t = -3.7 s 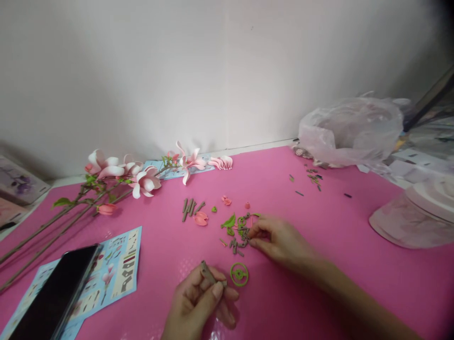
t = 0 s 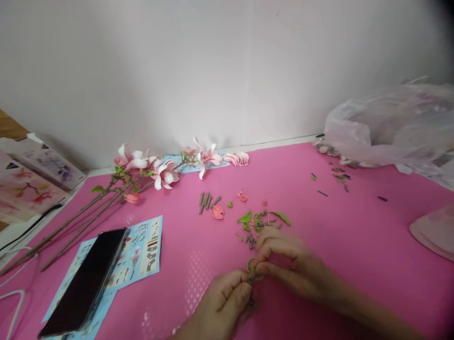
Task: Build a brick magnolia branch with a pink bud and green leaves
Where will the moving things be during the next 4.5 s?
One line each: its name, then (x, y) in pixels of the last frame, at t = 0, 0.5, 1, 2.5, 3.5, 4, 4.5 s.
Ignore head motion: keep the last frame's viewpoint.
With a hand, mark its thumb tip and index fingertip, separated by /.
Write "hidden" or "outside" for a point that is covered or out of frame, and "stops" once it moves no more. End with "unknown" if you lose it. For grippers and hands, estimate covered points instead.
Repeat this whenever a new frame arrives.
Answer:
brown forked brick branch: (250, 293) (255, 298) (254, 293) (248, 282) (230, 284) (229, 286) (229, 288)
small brown elbow connector: hidden hidden hidden (258, 243) (255, 266) (254, 269) (254, 271)
left hand: (254, 280)/(247, 304) (252, 279)/(255, 310) (264, 304)/(262, 303) (251, 277)/(245, 285) (249, 275)/(242, 289) (249, 278)/(251, 290) (247, 281)/(245, 297)
right hand: (257, 264)/(261, 273) (258, 264)/(258, 274) (278, 225)/(274, 228) (263, 241)/(261, 245) (258, 259)/(258, 270) (258, 264)/(257, 272) (256, 263)/(259, 273)

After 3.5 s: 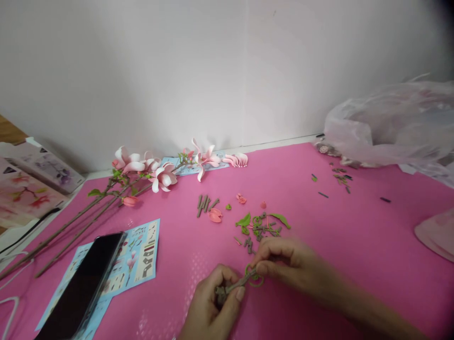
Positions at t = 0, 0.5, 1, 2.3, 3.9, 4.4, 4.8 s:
brown forked brick branch: (226, 292) (225, 293) (225, 296) (224, 295) (235, 300) (239, 304) (243, 308)
small brown elbow connector: (252, 273) (251, 276) (251, 278) (250, 280) (257, 297) (253, 290) (249, 285)
left hand: (245, 283)/(239, 297) (245, 285)/(249, 297) (244, 288)/(242, 305) (246, 285)/(240, 303) unknown
right hand: (255, 265)/(255, 276) (255, 270)/(254, 279) (253, 269)/(256, 279) (252, 270)/(253, 283) (264, 287)/(285, 306) (257, 310)/(279, 317) (263, 251)/(275, 274)

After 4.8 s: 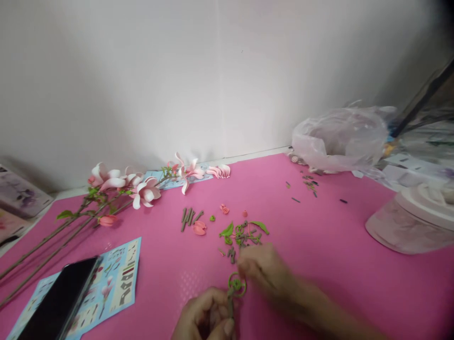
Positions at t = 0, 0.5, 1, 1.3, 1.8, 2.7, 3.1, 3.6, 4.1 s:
brown forked brick branch: (223, 317) (228, 321) (222, 311) (216, 310) (214, 308) (215, 305) (215, 306) (222, 311) (223, 304)
small brown elbow connector: (229, 293) (226, 288) (219, 279) (214, 275) (213, 272) (213, 269) (214, 271) (221, 272) (224, 273)
right hand: (241, 258)/(253, 279) (261, 234)/(256, 237) (263, 241)/(259, 246) (259, 239)/(255, 245) (263, 236)/(260, 241) (257, 232)/(258, 240) (254, 236)/(257, 243) (251, 228)/(254, 236) (248, 231)/(242, 231)

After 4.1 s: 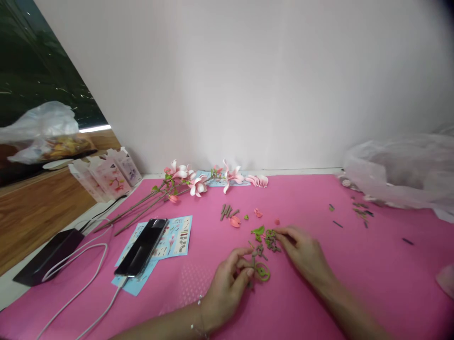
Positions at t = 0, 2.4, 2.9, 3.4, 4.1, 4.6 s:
straight brown stem tube: hidden (224, 212) (224, 212) (224, 212) (224, 225) (293, 321)
right hand: (279, 234)/(274, 233) (298, 228)/(291, 223) (293, 228)/(287, 226) (289, 237)/(285, 240) (283, 235)/(276, 233) (296, 307)/(284, 311)

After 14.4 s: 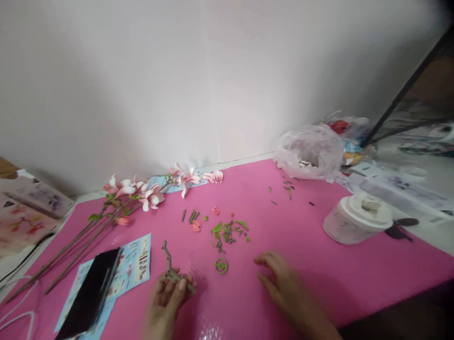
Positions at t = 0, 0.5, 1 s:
brown forked brick branch: (172, 273) (189, 241) (192, 241)
small brown elbow connector: (165, 246) (189, 226) (191, 224)
straight brown stem tube: (190, 287) (199, 250) (202, 252)
left hand: (185, 278)/(177, 272) (201, 250)/(193, 236) (201, 250)/(199, 243)
right hand: (264, 270)/(256, 265) (251, 228)/(245, 230) (251, 228)/(245, 224)

